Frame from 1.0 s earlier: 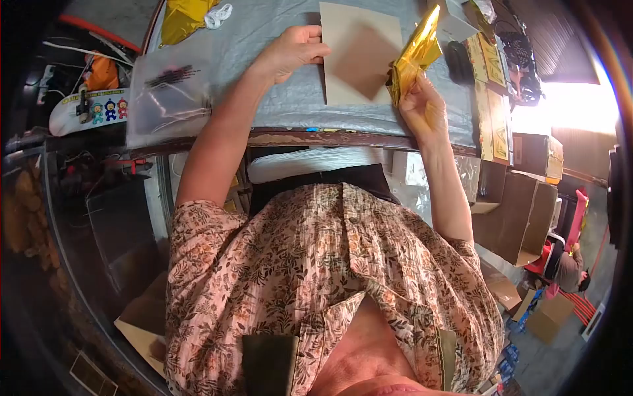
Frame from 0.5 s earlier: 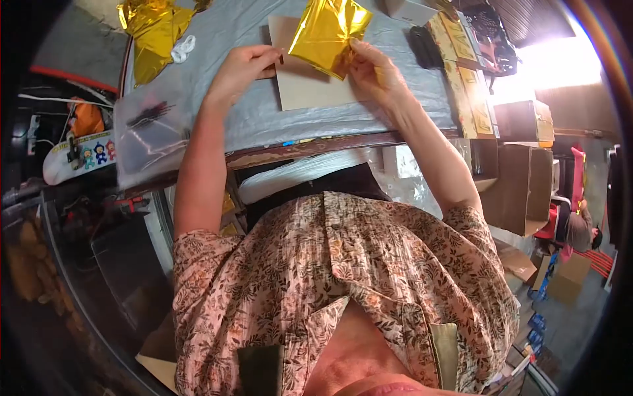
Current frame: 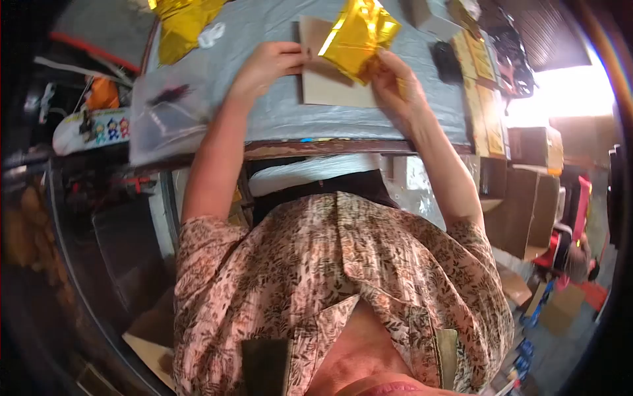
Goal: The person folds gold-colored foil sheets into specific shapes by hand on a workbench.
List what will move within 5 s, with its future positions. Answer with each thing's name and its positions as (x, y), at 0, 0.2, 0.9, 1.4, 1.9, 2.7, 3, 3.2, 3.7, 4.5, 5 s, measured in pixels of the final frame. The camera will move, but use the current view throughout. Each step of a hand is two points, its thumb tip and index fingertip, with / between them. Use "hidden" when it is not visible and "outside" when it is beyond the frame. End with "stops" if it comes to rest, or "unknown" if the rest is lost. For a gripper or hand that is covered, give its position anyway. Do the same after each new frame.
folded gold foil sheet: (359, 37) (363, 34) (355, 27) (412, 29) (408, 47) (385, 45) (390, 45) (388, 44) (340, 53) stops
white ribbon coil: (218, 30) (218, 30) (220, 26) (329, 49) (325, 53) (325, 53) (325, 53) (325, 53) hidden hidden hidden
white ribbon coil: (206, 34) (206, 34) (206, 34) (206, 34) (215, 32) (223, 31) (218, 31) (215, 31) (208, 31) stops
left hand: (304, 54)/(310, 53) (279, 93)/(283, 86) (221, 24)/(214, 20) (327, 49)/(323, 43) (259, 45)/(252, 28) (222, 29)/(218, 27) (234, 40)/(227, 28) (249, 34)/(246, 22) (300, 68)/(299, 38) (349, 68)/(343, 33) (349, 69)/(342, 34)
right hand: (386, 53)/(382, 52) (385, 53)/(378, 51) (378, 43)/(376, 42) (422, 47)/(413, 42) (421, 65)/(413, 61) (403, 65)/(394, 61) (407, 65)/(400, 61) (407, 61)/(400, 59) (365, 50)/(365, 52) (361, 47)/(363, 52) (372, 45)/(376, 34)

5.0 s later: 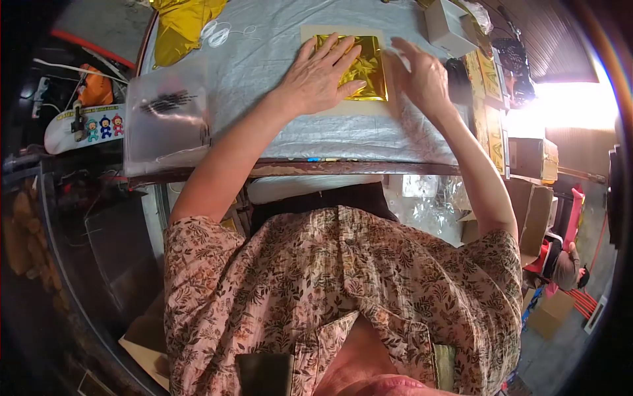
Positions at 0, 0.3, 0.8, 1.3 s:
left hand: (360, 84)/(355, 45) (359, 85)/(354, 44) (345, 84)/(336, 39) (343, 86)/(344, 40)
right hand: (387, 60)/(390, 48) (370, 66)/(368, 38) (370, 71)/(366, 40) (370, 71)/(367, 43)

